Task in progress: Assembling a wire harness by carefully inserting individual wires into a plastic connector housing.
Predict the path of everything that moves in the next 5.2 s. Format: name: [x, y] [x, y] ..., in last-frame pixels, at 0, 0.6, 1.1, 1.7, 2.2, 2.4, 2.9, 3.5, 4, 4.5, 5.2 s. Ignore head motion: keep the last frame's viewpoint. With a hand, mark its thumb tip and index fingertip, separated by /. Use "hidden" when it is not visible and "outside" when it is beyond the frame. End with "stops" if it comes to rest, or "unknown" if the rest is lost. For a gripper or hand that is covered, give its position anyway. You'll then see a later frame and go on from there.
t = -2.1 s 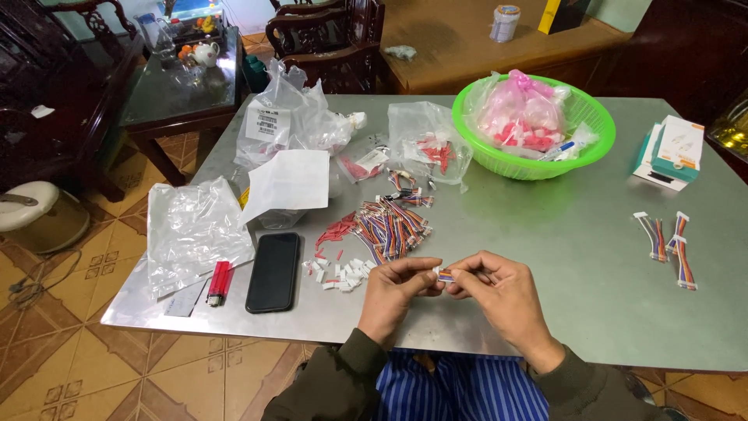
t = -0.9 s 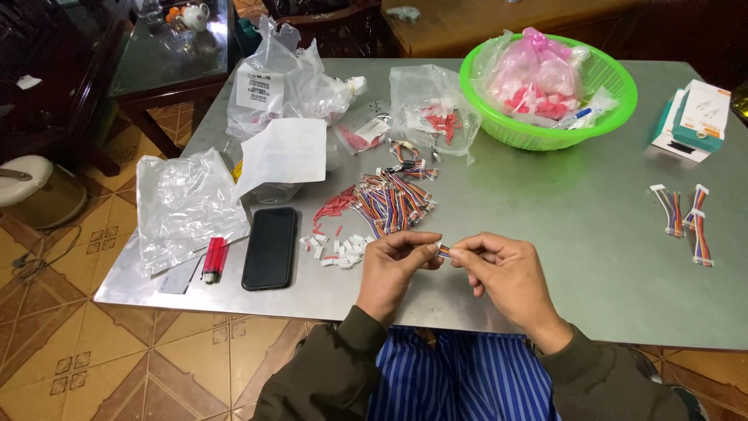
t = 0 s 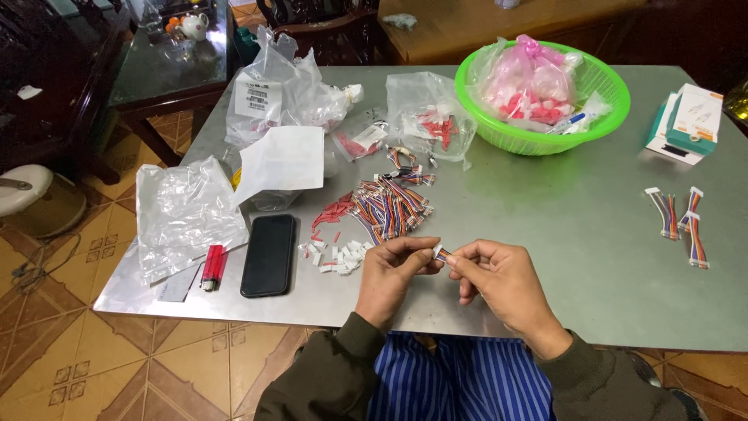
multicolored wire harness with white connector: [456, 263] [457, 281] [459, 282] [503, 240] [577, 227] [583, 229] stops
multicolored wire bundle with loose ends: hidden hidden hidden hidden hidden hidden [359, 229] [427, 228] [431, 246] [438, 242] [437, 245]
left hand: [432, 251]/[434, 241] [432, 255]/[438, 243] [433, 258]/[440, 243] [403, 252]/[399, 230] [385, 239]/[388, 226] [380, 237]/[382, 231] [364, 220]/[363, 210] [412, 248]/[408, 246] [432, 262]/[430, 263] [436, 262]/[434, 264] [440, 265]/[437, 265]
right hand: [452, 262]/[446, 263] [448, 270]/[439, 272] [446, 270]/[439, 271] [492, 229]/[493, 230] [566, 213]/[574, 225] [570, 215]/[578, 227] [564, 207]/[567, 216] [440, 245]/[433, 248] [437, 237]/[435, 249] [437, 256]/[439, 260] [435, 256]/[438, 259]

